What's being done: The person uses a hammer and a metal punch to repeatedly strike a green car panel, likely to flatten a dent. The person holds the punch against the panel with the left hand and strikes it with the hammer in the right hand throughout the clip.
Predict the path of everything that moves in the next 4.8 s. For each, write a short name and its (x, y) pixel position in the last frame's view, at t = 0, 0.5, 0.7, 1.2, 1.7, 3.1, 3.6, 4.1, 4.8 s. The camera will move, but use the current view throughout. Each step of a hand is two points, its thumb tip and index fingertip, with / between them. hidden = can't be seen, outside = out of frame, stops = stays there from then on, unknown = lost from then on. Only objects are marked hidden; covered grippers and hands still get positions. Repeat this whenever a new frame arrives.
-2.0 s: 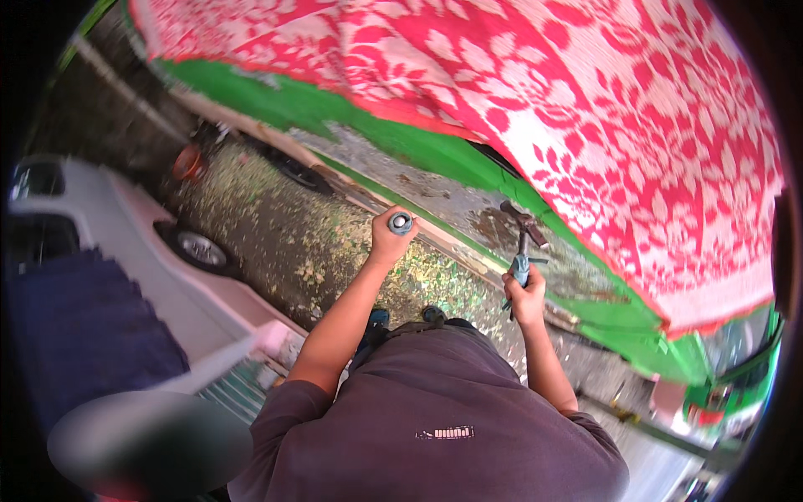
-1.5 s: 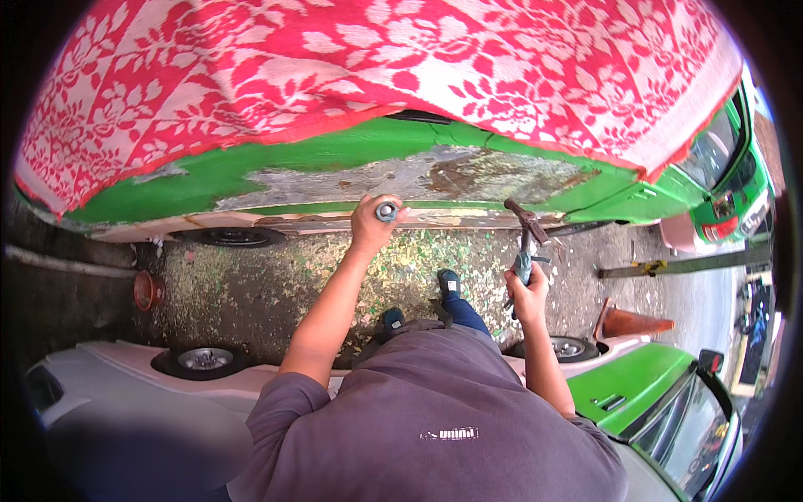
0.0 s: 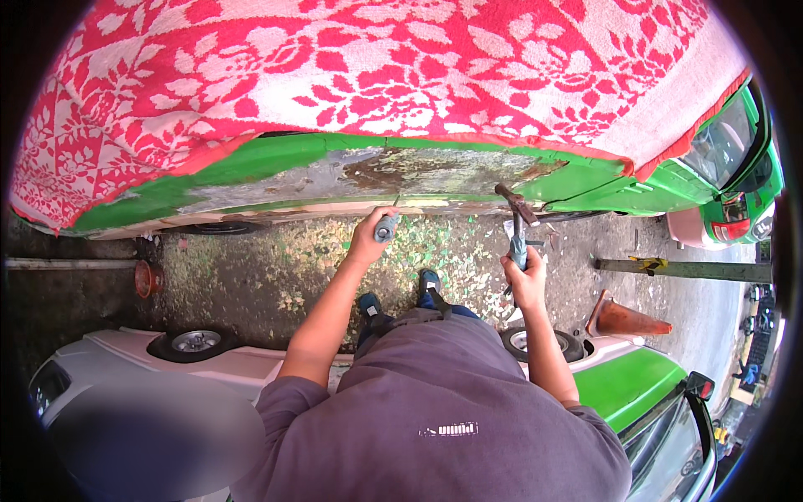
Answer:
metal punch with grey-blue wrapped grip: (385, 230) (393, 238) (395, 236) (400, 218) (396, 211) (400, 214) (399, 208) (399, 204) (399, 196)
hammer with blue wrapped handle: (518, 233) (511, 235) (509, 234) (469, 231) (434, 249) (466, 239) (438, 244) (431, 235) (440, 214)
left hand: (395, 231)/(393, 219) (392, 240)/(402, 224) (394, 237)/(404, 222) (400, 221)/(406, 208) (398, 218)/(403, 201) (407, 216)/(402, 202) (410, 210)/(404, 196) (407, 209)/(405, 193) (410, 204)/(405, 189)
right hand: (502, 260)/(507, 259) (496, 259)/(501, 260) (494, 258)/(500, 259) (471, 264)/(481, 245) (445, 275)/(450, 252) (471, 268)/(481, 248) (448, 273)/(455, 250) (447, 264)/(455, 244) (455, 242)/(461, 224)

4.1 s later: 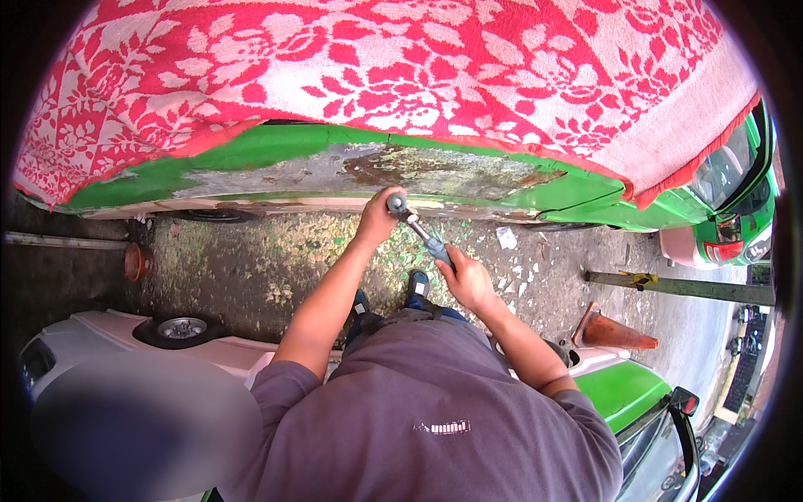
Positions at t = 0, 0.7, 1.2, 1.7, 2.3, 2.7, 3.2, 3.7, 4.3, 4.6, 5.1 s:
metal punch with grey-blue wrapped grip: (395, 203) (396, 196) (388, 217) (382, 225) (417, 217) (421, 225) (423, 216) (423, 202) (431, 197) (431, 199) (429, 206)
hammer with blue wrapped handle: (425, 236) (436, 216) (456, 218) (474, 218) (486, 235) (466, 242) (478, 258) (463, 231) (468, 222) (465, 221) (481, 222)
left hand: (402, 209)/(402, 194) (406, 204)/(402, 189) (403, 222)/(397, 210) (396, 224)/(391, 211) (409, 222)/(417, 208) (413, 227)/(421, 213) (413, 221)/(421, 205) (419, 211)/(420, 194) (426, 208)/(425, 189) (425, 207)/(424, 189) (421, 214)/(422, 197)
right hand: (440, 266)/(449, 246) (449, 244)/(456, 227) (461, 244)/(467, 229) (477, 247)/(482, 236) (474, 256)/(478, 250) (457, 261)/(471, 256) (454, 273)/(467, 255) (461, 254)/(474, 237) (471, 242)/(482, 227) stops

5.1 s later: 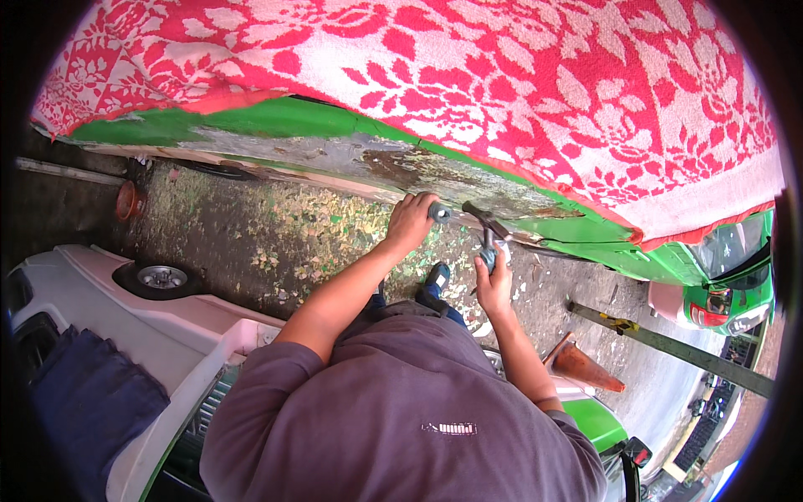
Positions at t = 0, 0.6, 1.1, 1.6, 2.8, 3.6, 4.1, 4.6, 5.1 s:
metal punch with grey-blue wrapped grip: (439, 212) (386, 234) (406, 225) (424, 197) (402, 233) (413, 188) (426, 190) (432, 212) (398, 234)
hammer with blue wrapped handle: (488, 241) (488, 245) (478, 247) (452, 233) (470, 233) (445, 219) (472, 219) (462, 233) (480, 238)
left hand: (430, 218)/(435, 201) (390, 235)/(394, 220) (406, 224)/(412, 209) (418, 208)/(422, 187) (394, 232)/(409, 217) (418, 198)/(417, 177) (424, 201)/(425, 182) (422, 220)/(429, 200) (395, 234)/(404, 220)
right hand: (473, 258)/(488, 241) (475, 263)/(487, 249) (465, 266)/(479, 250) (455, 258)/(467, 236) (462, 256)/(474, 241) (452, 245)/(464, 217) (461, 247)/(474, 221) (462, 258)/(470, 234) (476, 262)/(486, 238)

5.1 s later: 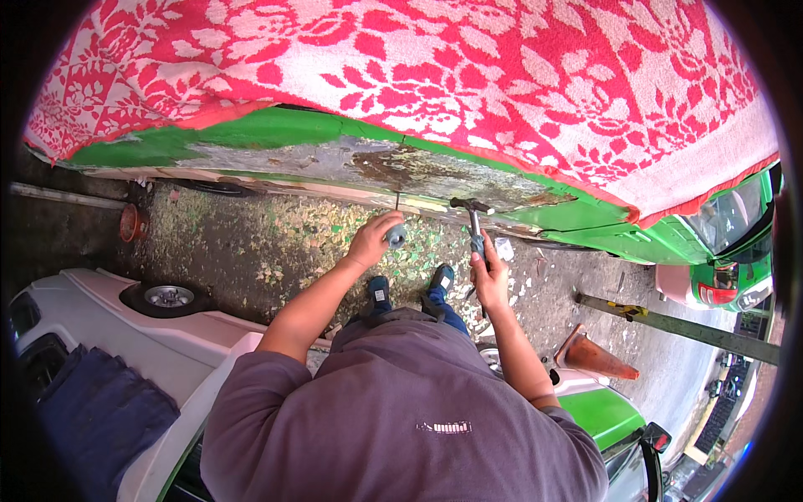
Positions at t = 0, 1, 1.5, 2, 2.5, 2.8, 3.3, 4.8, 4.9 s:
metal punch with grey-blue wrapped grip: (395, 235) (391, 230) (393, 231) (395, 231) (393, 231) (395, 230) (394, 231) (399, 218) (398, 214)
hammer with blue wrapped handle: (476, 231) (476, 232) (477, 232) (476, 232) (478, 235) (478, 235) (478, 234) (425, 241) (422, 239)
right hand: (473, 256)/(482, 231) (474, 257)/(483, 234) (474, 257)/(482, 234) (473, 259)/(481, 235) (475, 261)/(484, 237) (474, 260)/(483, 236) (475, 260)/(484, 237) (436, 270)/(438, 240) (434, 270)/(436, 240)

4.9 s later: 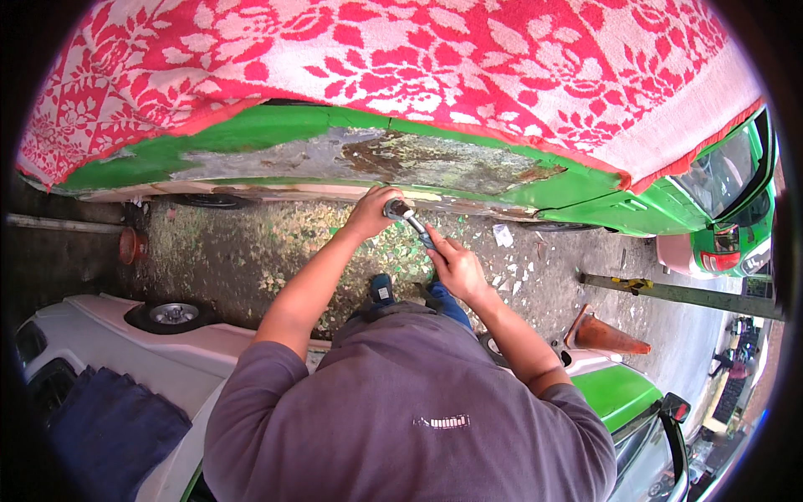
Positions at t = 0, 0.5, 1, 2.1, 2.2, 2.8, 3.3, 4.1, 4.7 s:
metal punch with grey-blue wrapped grip: (393, 208) (390, 202) (363, 221) (390, 187) (391, 188) (392, 180) (378, 205) (374, 194) (395, 184)
hammer with blue wrapped handle: (418, 227) (430, 220) (470, 211) (432, 201) (431, 201) (418, 194) (422, 209) (459, 216) (439, 201)
left hand: (396, 220)/(401, 200) (395, 212)/(395, 192) (375, 222)/(374, 210) (398, 197)/(390, 180) (398, 197)/(390, 179) (400, 191)/(394, 173) (389, 209)/(383, 195) (384, 200)/(380, 184) (402, 194)/(396, 177)
right hand: (433, 258)/(432, 227) (430, 246)/(433, 216) (467, 237)/(477, 211) (438, 234)/(445, 200) (434, 232)/(440, 198) (425, 220)/(428, 186) (431, 236)/(432, 205) (459, 246)/(466, 218) (441, 230)/(449, 198)

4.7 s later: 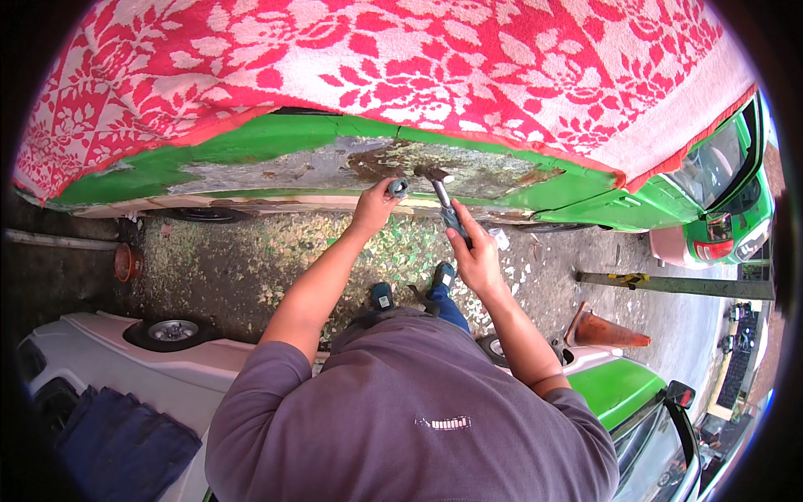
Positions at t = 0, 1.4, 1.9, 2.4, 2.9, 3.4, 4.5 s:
metal punch with grey-blue wrapped grip: (397, 188) (398, 190) (387, 228) (395, 200) (415, 200) (419, 197) (416, 193)
hammer with blue wrapped handle: (445, 203) (420, 205) (445, 208) (458, 214) (465, 218) (463, 209) (454, 211)
left hand: (404, 198)/(398, 182) (406, 198)/(398, 181) (396, 229)/(389, 215) (406, 206)/(401, 190) (418, 210)/(417, 190) (420, 205)/(418, 187) (423, 204)/(417, 184)
right hand: (449, 232)/(455, 199) (430, 226)/(430, 198) (449, 234)/(453, 207) (461, 241)/(465, 212) (468, 245)/(474, 215) (467, 237)/(471, 206) (464, 237)/(461, 207)

